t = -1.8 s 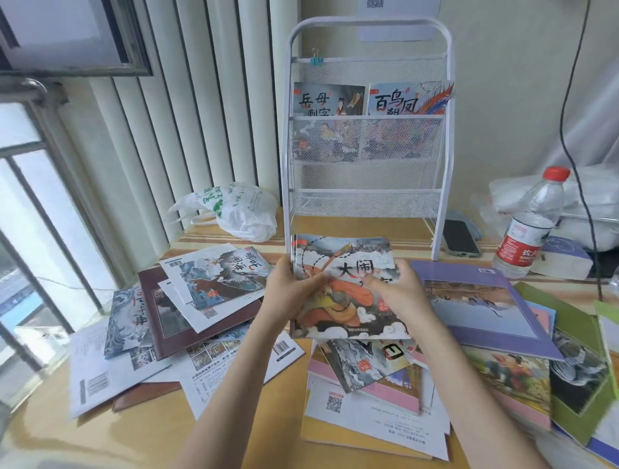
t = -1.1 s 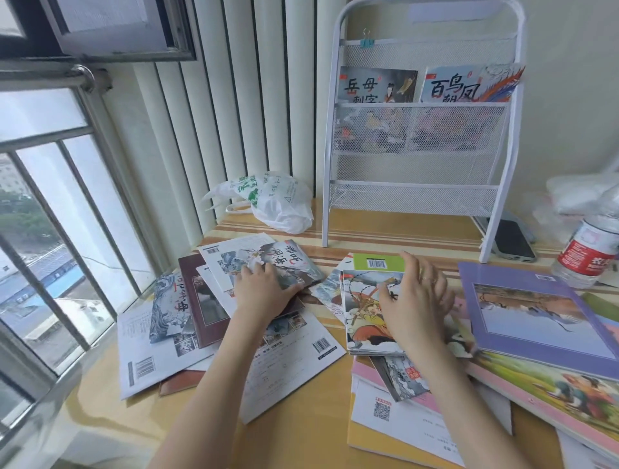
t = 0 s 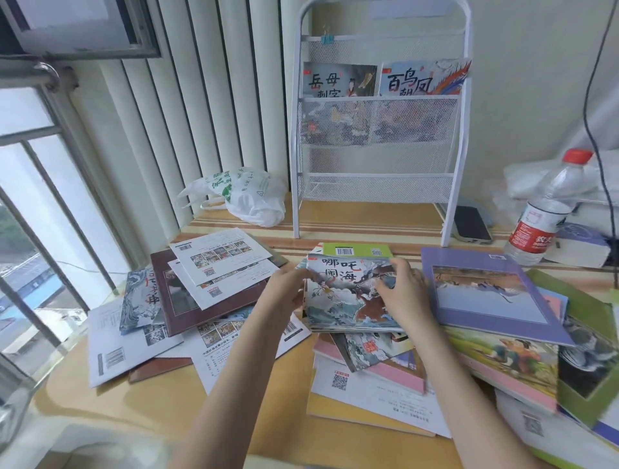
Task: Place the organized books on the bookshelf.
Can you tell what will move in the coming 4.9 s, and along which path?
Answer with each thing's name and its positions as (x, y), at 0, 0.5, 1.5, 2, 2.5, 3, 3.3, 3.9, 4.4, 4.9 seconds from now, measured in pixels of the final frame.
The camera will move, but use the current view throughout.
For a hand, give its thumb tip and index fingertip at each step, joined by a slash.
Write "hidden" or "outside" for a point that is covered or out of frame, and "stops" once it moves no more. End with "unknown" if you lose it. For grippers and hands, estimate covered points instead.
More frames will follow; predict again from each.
blue-grey Nezha picture book (哪吒闹海): (352, 293) (375, 247) (375, 264) (378, 265) (401, 276) (435, 226) hidden hidden hidden hidden
Kong Rong picture books (孔融让梨): (221, 254) (221, 254) (230, 255) (270, 237) (298, 227) (359, 266) (369, 241) (376, 259) (425, 270) (422, 274)
Eight Immortals picture book (八仙过海): (301, 274) (301, 274) (301, 274) (301, 274) hidden hidden hidden hidden (305, 267) (317, 245)
left hand: (317, 277)/(320, 279) (342, 239)/(331, 237) (248, 280)/(236, 261) (237, 223)/(237, 222) (275, 190)/(281, 161) (347, 230)/(337, 210) (347, 205)/(298, 163) (354, 265)/(341, 254) (311, 282)/(294, 282) (314, 270)/(310, 257)
right hand: (377, 277)/(392, 260) (395, 237)/(405, 222) (396, 252)/(398, 256) (399, 252)/(402, 260) (402, 250)/(403, 252) (412, 246)/(392, 258) (399, 235)/(403, 238) (383, 250)/(390, 249) (433, 250)/(444, 260) (429, 254)/(438, 265)

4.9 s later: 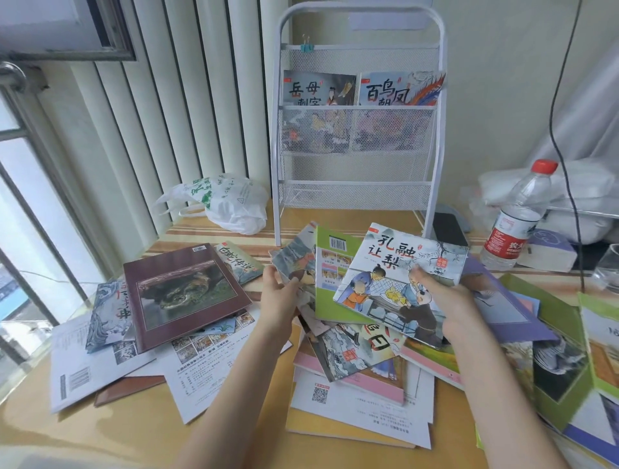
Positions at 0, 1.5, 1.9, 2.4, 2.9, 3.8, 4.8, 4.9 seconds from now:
Eight Immortals picture book (八仙过海): (298, 253) (347, 262) (329, 234) (299, 198) (286, 194) (288, 215) stops
green idiom crossword book (成语填字): (337, 278) (337, 278) (337, 278) (337, 278) (337, 278) (342, 283) (319, 247) (324, 258)
left hand: (295, 279)/(290, 266) (325, 254)/(307, 226) (332, 255)/(299, 230) (301, 217)/(276, 214) (284, 216)/(267, 212) (304, 237)/(311, 225) (286, 231)/(284, 253) (290, 234)/(285, 254)
right hand: (408, 261)/(418, 272) (391, 241)/(385, 232) (363, 222)/(372, 222) (326, 201)/(333, 194) (306, 210)/(320, 201) (337, 256)/(344, 248) (400, 248)/(354, 265) (373, 246)/(353, 259)

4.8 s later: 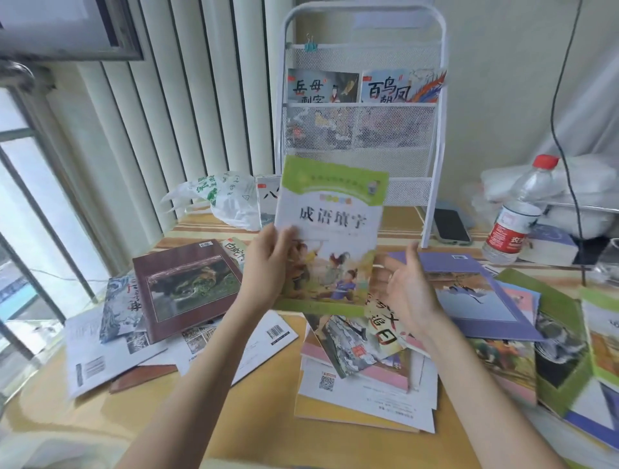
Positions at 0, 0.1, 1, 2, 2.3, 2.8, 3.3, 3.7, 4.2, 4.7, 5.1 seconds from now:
green idiom crossword book (成语填字): (327, 237) (331, 249) (332, 358) stops
bird encyclopedia with purple back (鸟类王国): (466, 294) (466, 294) (479, 301) (334, 273) (311, 296) (312, 298) (351, 271) (333, 152) hidden hidden hidden
reptile encyclopedia with maroon back (爬行动物): (189, 287) (189, 287) (189, 287) (189, 287) (192, 284) (192, 232) (275, 278) (326, 253) (346, 243) (417, 176) (405, 191)
left hand: (292, 225)/(290, 246) (296, 228)/(291, 247) (385, 304)/(396, 248) (299, 261)/(294, 265) (224, 297)/(207, 277) (174, 226)/(165, 248) (285, 175)/(261, 197) (310, 165)/(269, 136) (317, 246)/(302, 245) (378, 191)/(366, 194) (367, 232)/(362, 225)
right hand: (403, 241)/(358, 259) (377, 239)/(357, 253) (432, 283)/(419, 273) (366, 271)/(373, 264) (340, 283)/(342, 279) (340, 284)/(343, 274) (345, 269)/(340, 262) (351, 243)/(374, 223) (372, 238)/(395, 223) (432, 185)/(451, 178) (427, 228)/(434, 230)

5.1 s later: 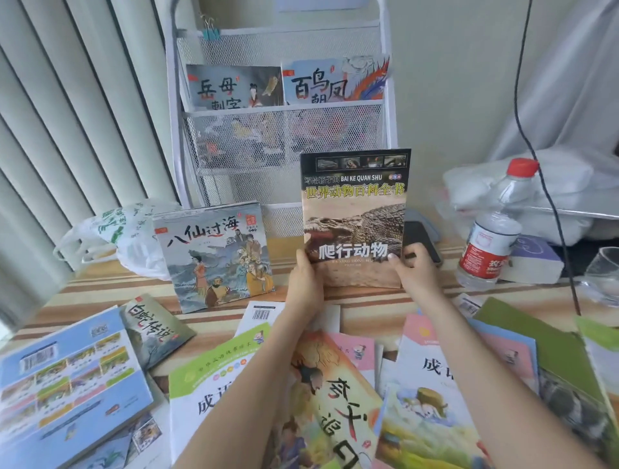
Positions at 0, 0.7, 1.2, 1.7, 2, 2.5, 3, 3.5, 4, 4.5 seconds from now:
green idiom crossword book (成语填字): (232, 396) (260, 432) (271, 442) (242, 427) hidden hidden hidden hidden hidden hidden
reptile encyclopedia with maroon back (爬行动物): (354, 219) (360, 232) stops
pink idiom story book (成语故事): (445, 396) (456, 407) (468, 439) outside (295, 455) (313, 463) (317, 452) hidden hidden hidden
blue idiom chain book (成语接龙): hidden hidden outside outside outside outside (469, 423) (330, 467) (343, 451) (520, 446)
left hand: (317, 268)/(311, 259) (287, 331)/(271, 301) (237, 428)/(189, 370) (220, 417)/(221, 380) (213, 414)/(223, 392) (282, 396)/(270, 391) (278, 399)/(268, 394) (245, 383)/(283, 390) (311, 402)/(302, 379) (473, 392)/(430, 355)
right hand: (390, 254)/(398, 255) (397, 332)/(421, 307) outside/(398, 389) outside outside/(240, 466) (364, 466)/(379, 382) (488, 413)/(479, 392) (296, 322)/(282, 303) (353, 346)/(350, 304) outside

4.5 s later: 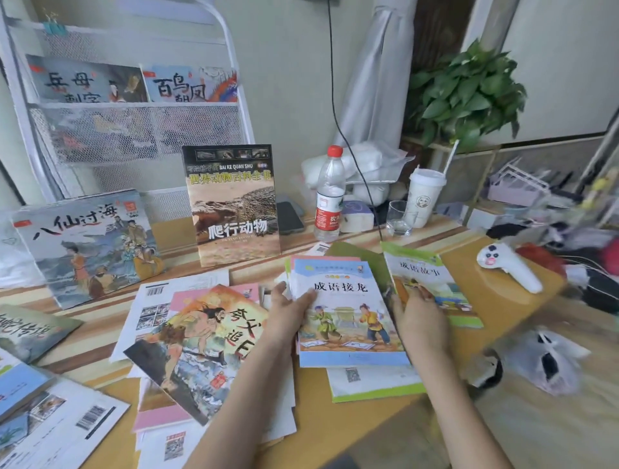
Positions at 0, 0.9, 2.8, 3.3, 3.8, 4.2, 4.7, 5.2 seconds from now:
green idiom story book (成语故事): (428, 283) (342, 292) (132, 355) (129, 357) (126, 359) (112, 377) (15, 360) hidden
blue idiom story book (成语故事): (14, 382) (14, 382) (14, 382) outside outside (150, 271) (162, 340) (146, 290)
left hand: (318, 289)/(295, 281) (317, 300)/(314, 281) (106, 341)/(109, 354) unknown
right hand: (397, 295)/(415, 294) (293, 328)/(297, 322) outside outside outside (146, 175)/(128, 187) (68, 276)/(71, 281) (135, 273)/(134, 274)

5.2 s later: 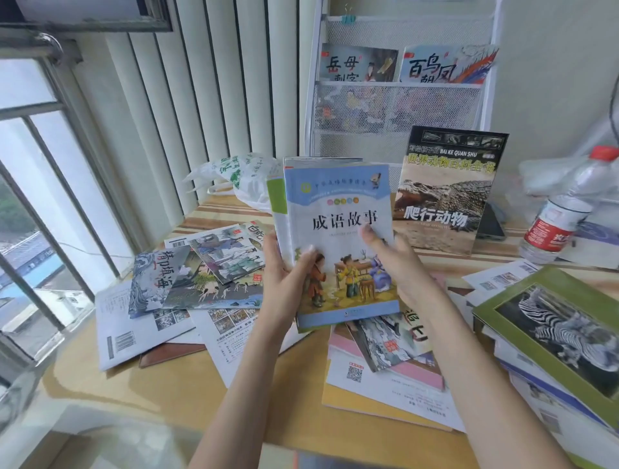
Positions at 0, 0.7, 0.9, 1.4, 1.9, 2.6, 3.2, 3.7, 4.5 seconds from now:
blue idiom story book (成语故事): (341, 244) (344, 262) (341, 281) (283, 253) (321, 279) (327, 296) (282, 282) (273, 218) hidden
Kuafu picture book (夸父追日): (392, 338) (417, 326) (411, 324) (322, 332) hidden hidden (302, 328) stops
pink idiom crossword book (成语填字): hidden (414, 365) (414, 365) (414, 365) (394, 325) (458, 227) (331, 294) (338, 267) (307, 242)
left hand: (315, 248)/(300, 237) (317, 234)/(309, 253) (317, 249)/(311, 265) (258, 226)/(251, 262) (307, 247)/(301, 269) (314, 268)/(301, 290) (319, 254)/(311, 273) (321, 260)/(300, 236) (303, 240)/(297, 237)
right hand: (362, 226)/(357, 226) (423, 285)/(423, 282) (409, 299)/(425, 279) (313, 292)/(310, 278) (374, 268)/(387, 248) (463, 143)/(458, 156) (311, 230)/(320, 224) (362, 211)/(357, 209) (364, 281)/(366, 261)

